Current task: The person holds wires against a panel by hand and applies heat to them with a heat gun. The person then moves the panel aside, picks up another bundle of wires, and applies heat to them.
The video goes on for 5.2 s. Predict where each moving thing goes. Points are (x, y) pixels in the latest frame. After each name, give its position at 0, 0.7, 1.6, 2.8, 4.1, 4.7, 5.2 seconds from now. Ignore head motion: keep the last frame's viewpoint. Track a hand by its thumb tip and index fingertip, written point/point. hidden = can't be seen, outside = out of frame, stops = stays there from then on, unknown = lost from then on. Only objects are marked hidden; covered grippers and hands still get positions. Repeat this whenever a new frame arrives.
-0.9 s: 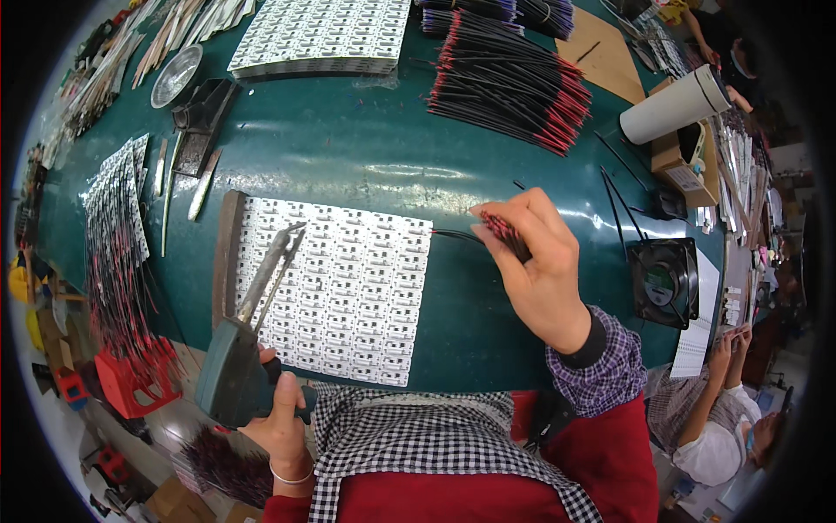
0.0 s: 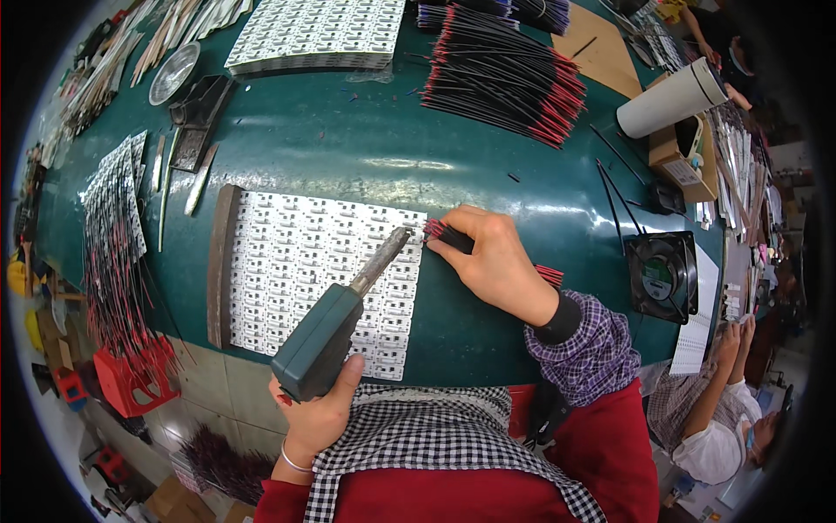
dark green soldering heat gun: (336, 314) (342, 315) (347, 315) (338, 329) (343, 333) (353, 331) (314, 340)
bundle of black wires with red tips: (465, 243) (463, 241) (461, 236) (463, 259) (460, 256) (458, 237) (483, 252)
left hand: (357, 357)/(340, 345) (361, 357)/(349, 348) (366, 358)/(353, 350) (358, 374)/(342, 355) (362, 373)/(349, 361) (364, 374)/(352, 363) (342, 383)/(318, 356)
right hand: (435, 244)/(443, 231) (436, 240)/(447, 238) (435, 236)/(444, 233) (438, 259)/(442, 245) (434, 254)/(442, 244) (434, 249)/(436, 237) (451, 254)/(451, 237)

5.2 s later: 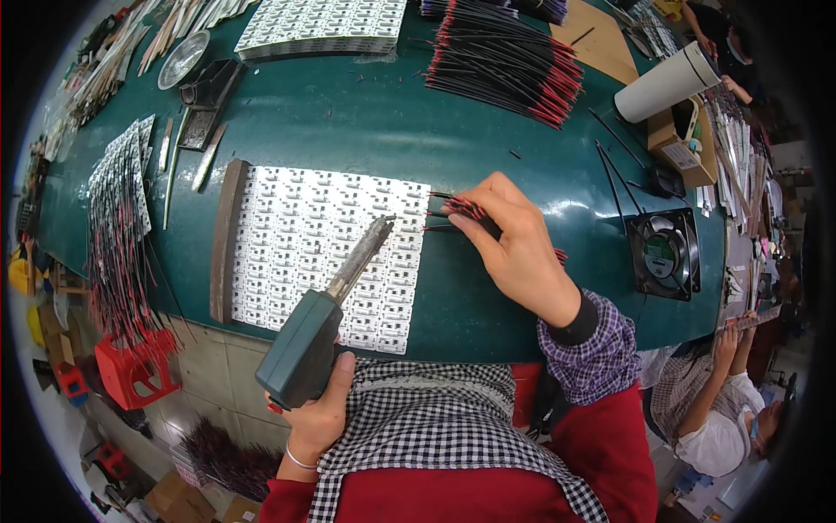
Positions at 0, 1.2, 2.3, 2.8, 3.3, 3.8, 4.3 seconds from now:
dark green soldering heat gun: (317, 314) (354, 316) (326, 327) (260, 310) (257, 302) (282, 276) (263, 234)
bundle of black wires with red tips: (487, 224) (463, 246) (446, 239) (505, 195) (585, 228) (577, 226) (569, 217)
left hand: (344, 359)/(321, 331) (367, 361)/(353, 346) (344, 366)/(328, 351) (310, 360)/(291, 326) (295, 355)/(300, 340) (317, 340)/(315, 317) (298, 308)/(292, 287)
right hand: (455, 225)/(455, 209) (440, 251)/(446, 239) (429, 252)/(423, 233) (479, 189)/(498, 179) (562, 207)/(578, 201) (559, 208)/(575, 206) (552, 201)/(570, 200)

